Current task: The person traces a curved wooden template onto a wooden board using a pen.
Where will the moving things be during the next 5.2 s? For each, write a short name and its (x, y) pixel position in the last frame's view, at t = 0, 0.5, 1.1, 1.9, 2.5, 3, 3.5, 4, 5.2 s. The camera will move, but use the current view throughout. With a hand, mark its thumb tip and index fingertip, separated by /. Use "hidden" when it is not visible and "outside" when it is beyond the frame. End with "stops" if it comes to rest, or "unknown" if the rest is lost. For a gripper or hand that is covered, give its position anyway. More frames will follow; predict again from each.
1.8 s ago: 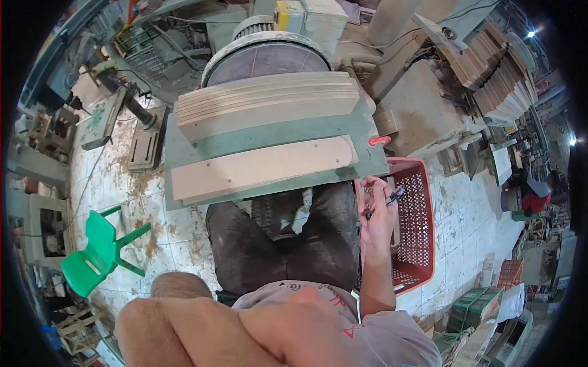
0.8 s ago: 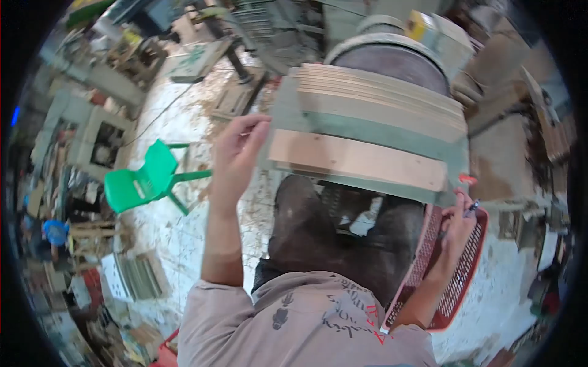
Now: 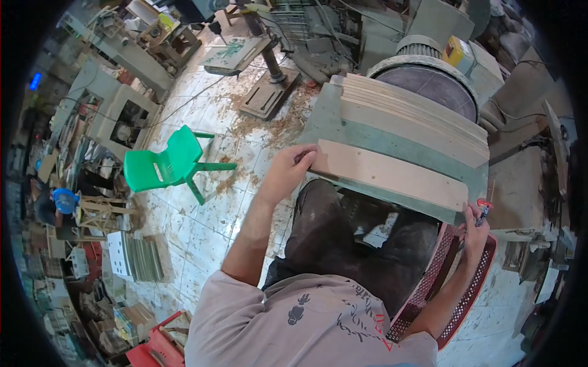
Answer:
clear and black pen: (481, 217) (465, 193) (466, 193) (486, 207) (485, 209) (461, 190) (460, 190) (487, 203) (490, 202)
wooden template with rounded end: (393, 172) (391, 174) (396, 176) (392, 173) (393, 173) (385, 171) (390, 173) (394, 176) (377, 171)
tapered wooden board with white specks: (388, 186) (389, 190) (394, 190) (386, 189) (387, 187) (381, 187) (387, 188) (390, 192) (450, 188)
left hand: (317, 157)/(316, 148) (325, 175)/(337, 151) (324, 171)/(334, 149) (316, 150)/(319, 144) (321, 154)/(319, 132) (318, 171)/(329, 147) (319, 170)/(329, 149) (314, 152)/(314, 142) (436, 210)/(445, 191)
right hand: (469, 207)/(469, 203) (454, 217)/(460, 184) (455, 213)/(461, 185) (472, 200)/(470, 201) (464, 207)/(474, 193) (450, 214)/(455, 184) (450, 212)/(454, 184) (474, 199)/(472, 203) (502, 201)/(483, 190)

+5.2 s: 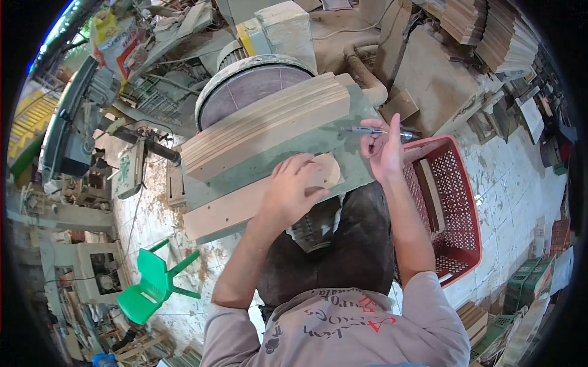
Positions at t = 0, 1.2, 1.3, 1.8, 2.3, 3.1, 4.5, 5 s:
clear and black pen: (382, 131) (372, 145) (370, 145) (362, 139) (360, 138) (362, 141) (381, 175) (378, 179)
wooden template with rounded end: (257, 198) (268, 186) (268, 185) (268, 186) (270, 186) (270, 184) (273, 180) (274, 180)
right hand: (396, 117)/(364, 128) (351, 143)/(348, 138) (349, 145)/(347, 142) (339, 143)/(340, 145) (334, 145)/(338, 147) (333, 145)/(340, 146) (354, 176)/(357, 165) (352, 180)/(356, 165)

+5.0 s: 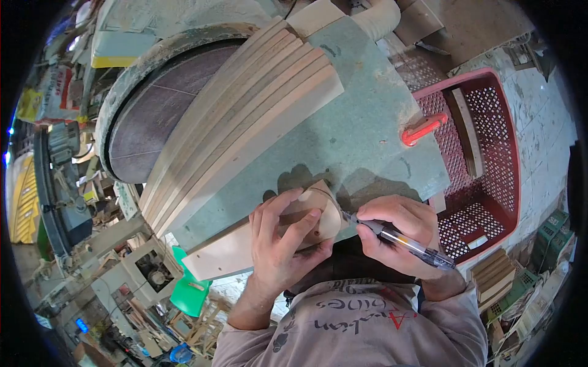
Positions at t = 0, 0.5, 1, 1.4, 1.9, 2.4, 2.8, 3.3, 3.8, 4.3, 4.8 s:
clear and black pen: (401, 239) (396, 244) (386, 269) (413, 244) (399, 248) (399, 244) (399, 244) (404, 218) (404, 208) (406, 197) (389, 228)
wooden template with rounded end: (243, 246) (244, 245) (244, 246) (243, 248) (241, 249) (242, 248) (242, 249) (243, 251) (241, 252) (237, 257) (233, 259)
right hand: (359, 233)/(365, 212) (358, 232)/(362, 214) (359, 249)/(361, 234) (361, 239)/(373, 227) (350, 238)/(364, 235) (350, 234)/(362, 230) (350, 236)/(362, 231) (352, 211)/(364, 205) (358, 202)/(365, 204) (360, 190)/(359, 185) (358, 218)/(352, 182)

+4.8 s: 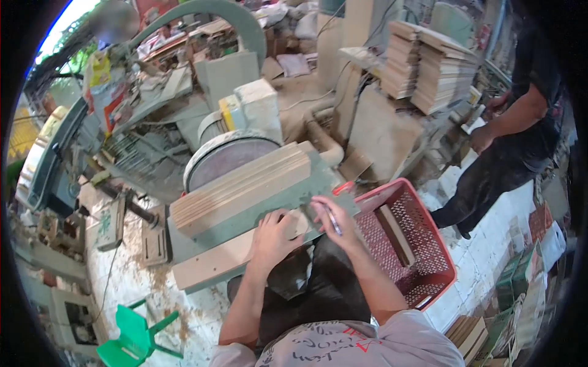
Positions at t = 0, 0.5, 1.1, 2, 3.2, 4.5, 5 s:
clear and black pen: (332, 218) (330, 221) (331, 219) (322, 229) (325, 226) (321, 256) (323, 260)
wooden template with rounded end: (237, 251) (238, 251) (236, 250) (232, 252) (254, 233) (237, 239) (237, 239)
tapered wooden board with white specks: (298, 211) (298, 211) (298, 211) (298, 211) (298, 211) (241, 258) (245, 250)
left hand: (301, 237)/(294, 220) (300, 238)/(292, 220) (301, 240)/(293, 219) (296, 237)/(291, 220) (250, 254)/(246, 233) (262, 269)/(253, 255) (201, 263)/(189, 254)
right hand: (317, 207)/(314, 198) (314, 211)/(314, 202) (314, 208)/(315, 201) (316, 212)/(316, 204) (318, 208)/(318, 201) (308, 243)/(306, 230) (309, 250)/(308, 236)

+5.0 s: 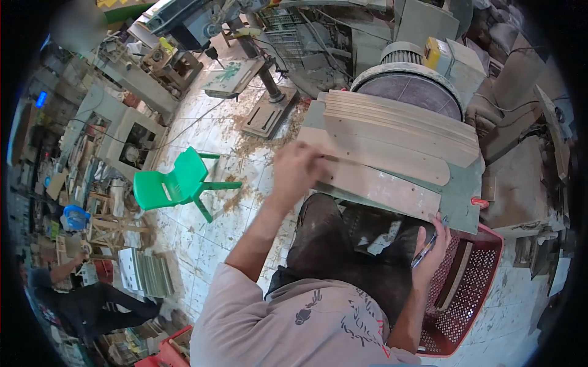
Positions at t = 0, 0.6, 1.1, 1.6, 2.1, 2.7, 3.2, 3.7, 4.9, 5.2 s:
clear and black pen: (425, 250) (441, 260) (458, 254) (482, 242) (423, 279) (454, 319) (442, 343) (455, 314) hidden hidden
tapered wooden board with white specks: (372, 183) (358, 198) (364, 215) (443, 222) (466, 182) (526, 227) (480, 295) (479, 276) (471, 277) (476, 276)
left hand: (322, 164)/(317, 147) (282, 173)/(279, 168) (289, 209)/(289, 202) (361, 240)/(367, 229) (410, 225)/(414, 210) (476, 253)/(483, 234) (455, 216)/(461, 209) (454, 215)/(459, 210) (405, 151)/(409, 139) (403, 138)/(401, 128)
right hand: (423, 230)/(434, 219) (439, 236)/(443, 226) (457, 226)/(467, 223) (480, 214)/(490, 208) (417, 262)/(427, 247) (468, 294)/(466, 293) (448, 334)/(448, 335) (459, 306)/(459, 308) (442, 301)/(440, 299) (458, 295)/(456, 293)

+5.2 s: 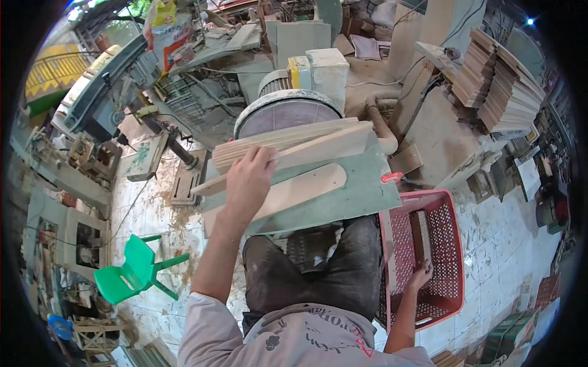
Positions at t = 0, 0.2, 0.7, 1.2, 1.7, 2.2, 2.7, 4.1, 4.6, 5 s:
clear and black pen: hidden (430, 252) (350, 255) (396, 227) (431, 207) (385, 203) (368, 205) (347, 210) (348, 211) (352, 210)
wooden template with rounded end: (280, 195) (280, 195) (280, 195) (268, 208) (259, 239) (263, 243) (286, 208) (263, 213) (264, 213) (269, 213)
tapered wooden board with white specks: (422, 239) (398, 247) (398, 247) (398, 247) hidden hidden hidden hidden hidden hidden
plain tapered wooden board: (287, 159) (296, 121) (253, 183) (298, 191) (329, 190) (288, 208) (293, 223) (275, 224) (276, 224) (280, 225)
left hand: (276, 163)/(271, 155) (252, 164)/(249, 156) (242, 194)/(239, 187) (265, 218)/(255, 195) (228, 263)/(222, 238) (237, 267)/(231, 239) (270, 231)/(263, 201) (196, 227)/(195, 215) (199, 226)/(198, 214) (215, 237)/(209, 211)
right hand: (428, 260)/(426, 260) (431, 240)/(428, 235) (331, 242)/(335, 224) (384, 206)/(388, 199) (414, 192)/(415, 183) (369, 183)/(370, 172) (352, 222)/(348, 188) (333, 220)/(325, 187) (335, 219)/(325, 188) (339, 217)/(330, 187)

